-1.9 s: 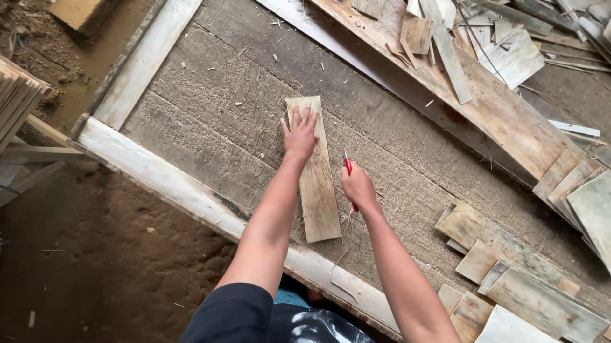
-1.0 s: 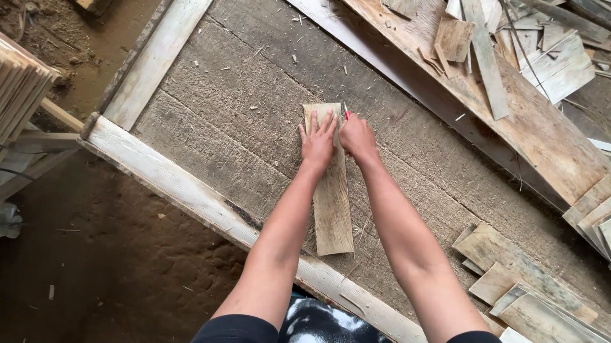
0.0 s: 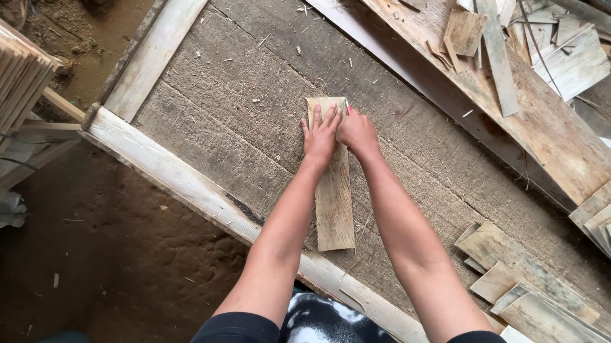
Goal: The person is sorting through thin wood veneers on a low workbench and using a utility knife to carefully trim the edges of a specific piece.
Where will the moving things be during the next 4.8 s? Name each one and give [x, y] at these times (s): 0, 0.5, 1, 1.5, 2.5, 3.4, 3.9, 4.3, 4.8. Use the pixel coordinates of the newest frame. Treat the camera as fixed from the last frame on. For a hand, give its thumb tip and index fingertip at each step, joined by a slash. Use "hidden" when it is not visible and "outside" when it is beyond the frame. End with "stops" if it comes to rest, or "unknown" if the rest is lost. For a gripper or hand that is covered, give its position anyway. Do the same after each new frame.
red utility knife: [352, 123] [358, 135] [354, 133] [355, 170] [352, 148] [356, 177] [359, 160] [353, 161] [353, 184]
left hand: [332, 146]/[339, 115] [337, 148]/[339, 115] [336, 146]/[339, 114] [338, 146]/[339, 113] [335, 145]/[339, 114] [338, 151]/[341, 131] [340, 157]/[342, 131] stops
right hand: [342, 117]/[350, 129] [353, 134]/[353, 145] [345, 131]/[348, 135] [350, 166]/[351, 173] [346, 143]/[349, 148] [350, 168]/[351, 177] [355, 155]/[356, 159] [346, 155]/[348, 160] [350, 177]/[352, 182]

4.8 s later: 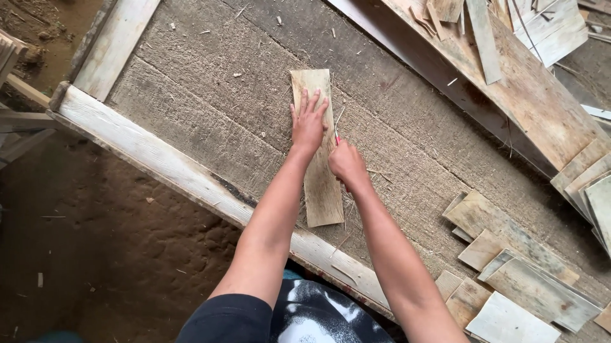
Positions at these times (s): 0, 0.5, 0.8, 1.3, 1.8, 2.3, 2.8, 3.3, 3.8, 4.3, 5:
red utility knife: [341, 156] [348, 151] [343, 136] [340, 136] [340, 155] [344, 180] [349, 162] [343, 180] [357, 190] [345, 165] [350, 203]
left hand: [326, 129]/[327, 101] [324, 128]/[328, 106] [327, 133]/[328, 107] [327, 132]/[330, 107] [325, 132]/[329, 107] [327, 130]/[328, 104] [329, 166]/[331, 142] stops
right hand: [338, 149]/[340, 155] [344, 141]/[345, 144] [342, 126]/[344, 131] [334, 129]/[335, 135] [335, 148]/[338, 153] [339, 178]/[340, 181] [340, 157]/[342, 162] [338, 172]/[340, 178] [349, 185]/[348, 190] [336, 159]/[338, 164] [340, 197]/[341, 199]

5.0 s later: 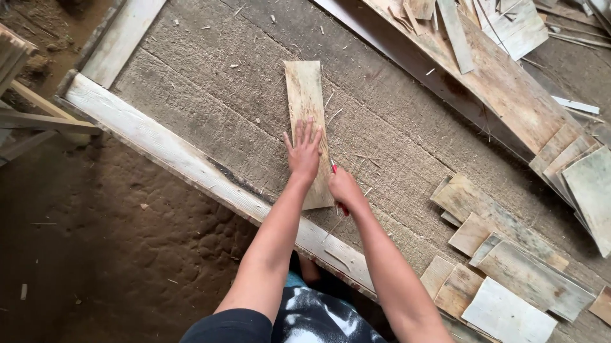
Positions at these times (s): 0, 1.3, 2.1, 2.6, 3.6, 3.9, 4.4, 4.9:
red utility knife: [338, 184] [336, 203] [341, 226] [346, 215] [338, 211] [339, 221] [343, 230] [347, 223]
left hand: [319, 153]/[320, 129] [324, 178]/[325, 153] [324, 176]/[325, 151] [325, 183]/[325, 161] stops
right hand: [329, 177]/[330, 182] [333, 201]/[333, 205] [337, 219]/[337, 225] [342, 211]/[342, 214] [334, 208]/[335, 213] [335, 210]/[336, 215] [337, 225]/[337, 230] [342, 215]/[341, 222]

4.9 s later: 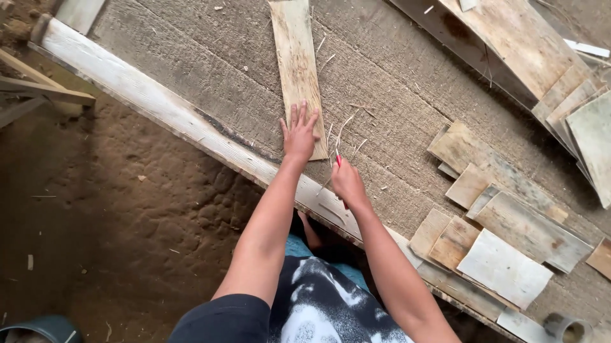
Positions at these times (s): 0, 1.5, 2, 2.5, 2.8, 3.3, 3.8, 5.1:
long pale wood veneer strip: [299, 80] [304, 80] [307, 57] [395, 58] [459, 126] [505, 245] [560, 342] outside
red utility knife: [342, 174] [357, 165] [361, 149] [361, 149] [361, 149] [361, 149] [361, 149] hidden
left hand: [320, 138]/[318, 109] [307, 128]/[307, 104] [304, 107]/[289, 89] [353, 118]/[353, 95] [396, 167]/[405, 147] [472, 272]/[488, 275] [507, 311]/[509, 326] outside/[601, 276]
right hand: [336, 164]/[336, 173] [348, 162]/[353, 164] [332, 135]/[326, 134] [380, 162]/[372, 163] [421, 213]/[408, 214] [509, 334]/[500, 323] outside outside

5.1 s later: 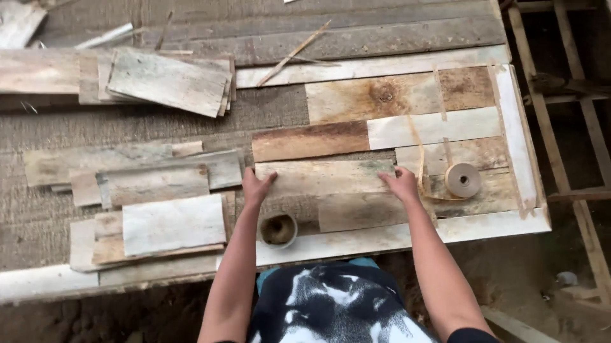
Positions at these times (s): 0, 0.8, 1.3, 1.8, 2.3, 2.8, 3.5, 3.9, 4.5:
long pale wood veneer strip: [326, 178] [335, 167] [338, 167] [337, 166] [345, 152] [309, 128] [327, 166] [325, 168] [328, 163]
left hand: [276, 174]/[259, 169] [290, 179]/[271, 170] [289, 180]/[273, 167] [282, 177]/[272, 170] [338, 139]/[338, 131] [280, 121]/[271, 120] [272, 167]/[249, 159] [283, 178]/[259, 170] [290, 175]/[263, 164]
right hand: [378, 173]/[391, 168] [394, 166]/[399, 161] [398, 168]/[397, 163] [400, 163]/[400, 157] [396, 121]/[396, 117] [387, 130]/[373, 133] [389, 168]/[389, 165] [386, 167]/[385, 163] [388, 162]/[389, 158]

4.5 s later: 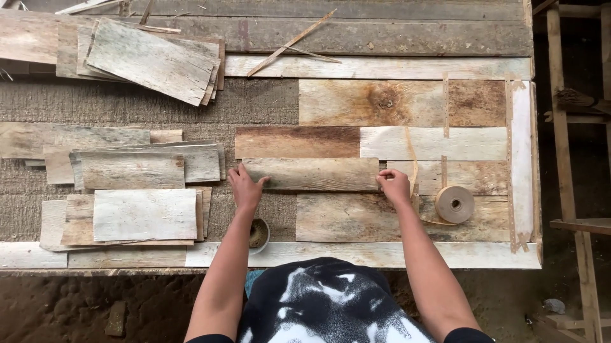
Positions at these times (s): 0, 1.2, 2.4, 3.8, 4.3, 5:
small plastic cup with sponge: [255, 234] [255, 234] [255, 234] [245, 248] [255, 241] [293, 230]
left hand: [270, 181]/[244, 166] [275, 183]/[255, 168] [275, 182]/[256, 169] [241, 211]/[242, 212] [247, 215]/[252, 209] [263, 213]/[266, 208]
right hand: [376, 179]/[378, 175] [383, 184]/[385, 180] [381, 183]/[383, 179] [346, 230]/[342, 235] [346, 243]/[342, 248] [408, 201]/[406, 200]

